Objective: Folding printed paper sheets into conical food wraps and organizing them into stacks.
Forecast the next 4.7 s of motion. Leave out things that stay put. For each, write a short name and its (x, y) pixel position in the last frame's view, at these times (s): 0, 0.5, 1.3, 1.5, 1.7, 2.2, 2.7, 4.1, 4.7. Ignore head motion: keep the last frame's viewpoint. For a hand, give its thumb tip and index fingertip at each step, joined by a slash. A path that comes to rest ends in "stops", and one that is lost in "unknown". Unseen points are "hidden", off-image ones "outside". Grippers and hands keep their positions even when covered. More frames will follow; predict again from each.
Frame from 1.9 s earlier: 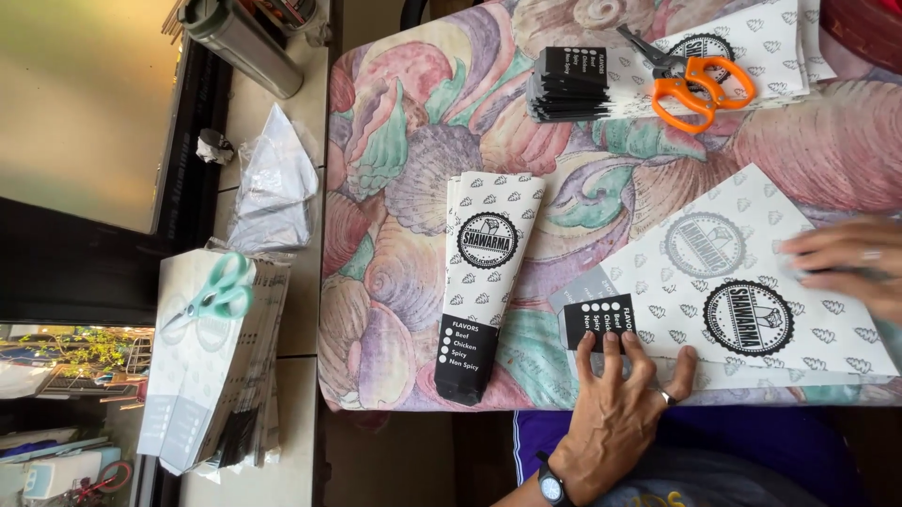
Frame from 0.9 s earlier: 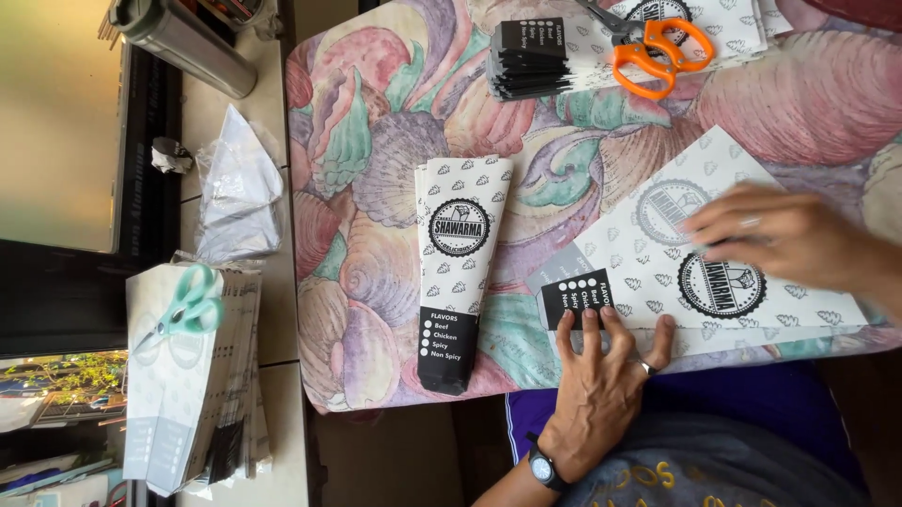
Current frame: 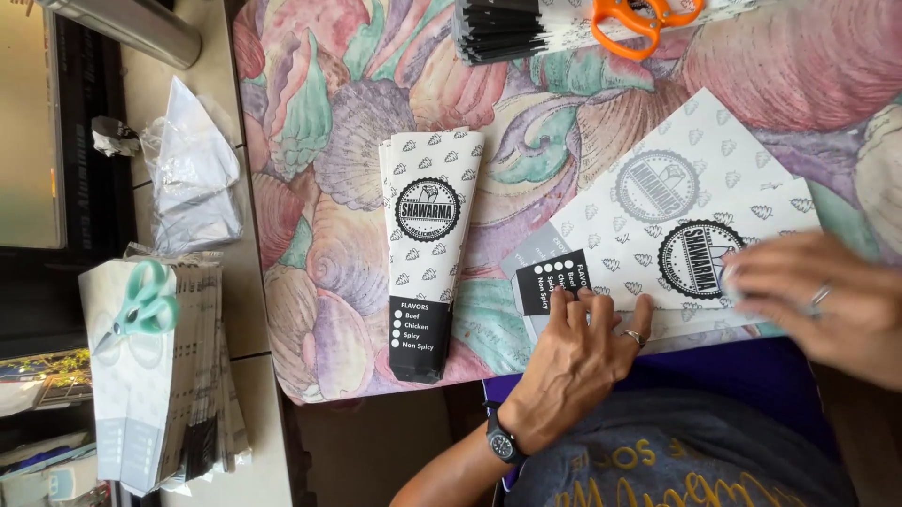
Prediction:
folded shawarma paper wrap: (684, 263) (675, 249) (405, 238) stops
printed shawarma paper sheet: (674, 208) (674, 208) (669, 224) (672, 224) (669, 224) (660, 222) (647, 228) stops
left hand: (610, 318)/(645, 293) (646, 427)/(595, 282) (637, 345)/(617, 308) (633, 336)/(619, 309) (620, 325)/(616, 324) (588, 345)/(592, 322) (567, 353)/(574, 338) (560, 341)/(552, 346) (535, 366)/(581, 333)
right hand: (737, 309)/(734, 286) (770, 303)/(767, 266) (750, 319)/(734, 285) (745, 306)/(736, 288) (742, 294)/(732, 277) (666, 297)/(685, 309) (641, 348)/(644, 340) (640, 327)/(645, 322) (641, 322)/(647, 322)

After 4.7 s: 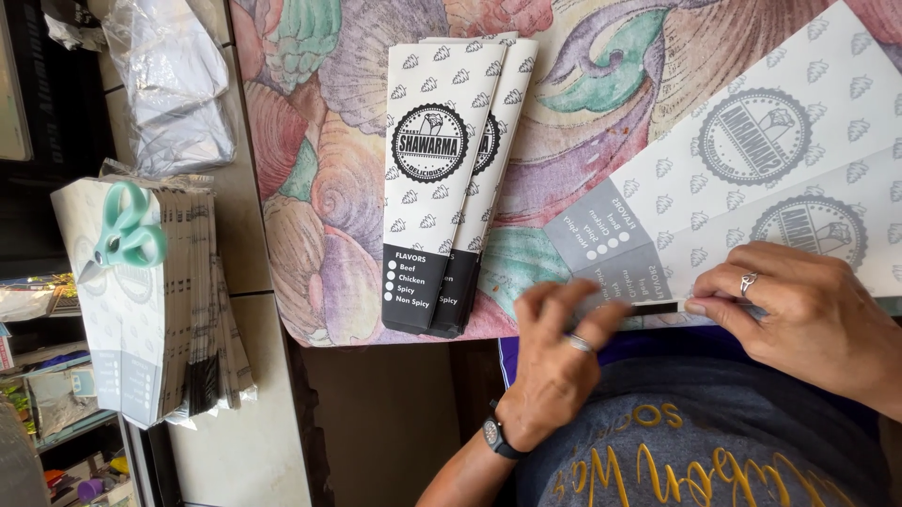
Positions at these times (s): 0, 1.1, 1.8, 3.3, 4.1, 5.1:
blue and white round lid: hidden hidden hidden outside (862, 282) hidden
left hand: (563, 334)/(625, 306) (649, 331)/(709, 302) (650, 324)/(745, 299) (640, 317)/(742, 295) (652, 328)/(739, 293) (703, 332)/(731, 288)
right hand: (693, 297)/(701, 298) (743, 280)/(769, 289) (806, 282)/(821, 273) outside (846, 299)/(857, 285) (748, 297)/(747, 295)

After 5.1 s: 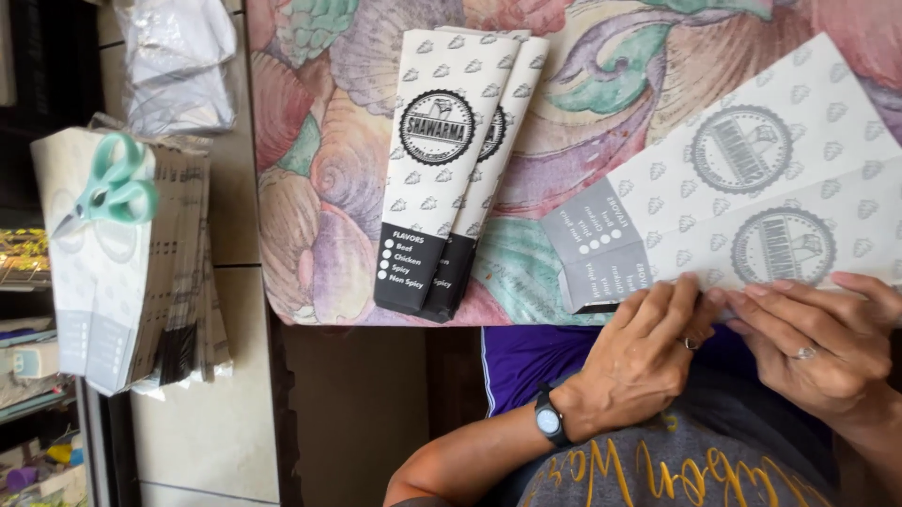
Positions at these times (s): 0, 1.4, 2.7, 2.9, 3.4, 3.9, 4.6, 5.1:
printed shawarma paper sheet: (747, 201) (749, 203) (766, 257) (759, 258) (760, 260) (757, 260) (752, 252) (756, 251)
left hand: (689, 335)/(719, 294) (660, 225)/(600, 163) (661, 308)/(679, 292) (654, 313)/(675, 293) (618, 318)/(632, 298) (608, 314)/(633, 297) (631, 329)/(625, 283) (647, 309)/(641, 304)
right hand: (732, 306)/(731, 304) (721, 314)/(727, 302) (790, 289)/(771, 289) (785, 289)/(769, 292) (800, 300)/(786, 291) (866, 314)/(827, 277) (875, 308)/(828, 286) (845, 289)/(804, 285)

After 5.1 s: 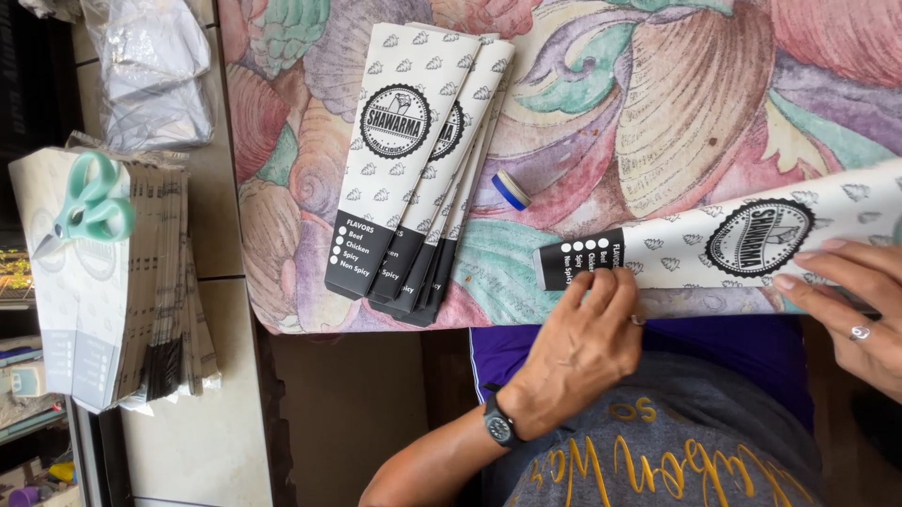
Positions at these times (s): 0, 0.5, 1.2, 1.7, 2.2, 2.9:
blue and white round lid: (510, 190) (510, 190) (648, 224) (598, 247) (746, 202) (578, 248)
left hand: (628, 304)/(623, 299) (648, 313)/(698, 280) (650, 314)/(698, 286) (649, 321)/(698, 293) (634, 317)/(695, 285) (622, 321)/(694, 291)
right hand: (822, 276)/(782, 274) (728, 268)/(735, 250) (664, 261)/(642, 207) (618, 279)/(608, 257) (768, 220)/(739, 198) (601, 256)/(594, 265)

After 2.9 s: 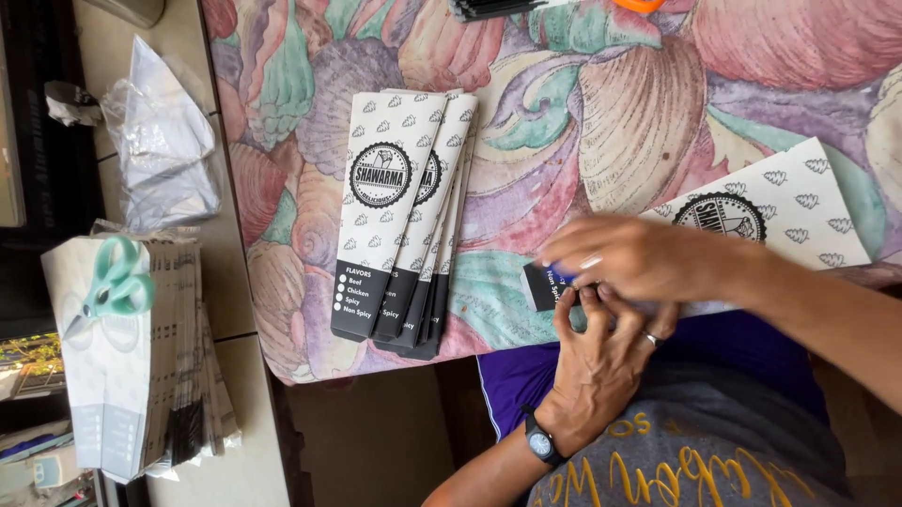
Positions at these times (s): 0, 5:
stack of folded shawarma wraps: (421, 225) (618, 165)
blue and white round lid: (561, 269) (899, 195)
left hand: (615, 333)/(675, 295) (534, 335)/(578, 276)
right hand: (585, 274)/(579, 283) (803, 187)/outside

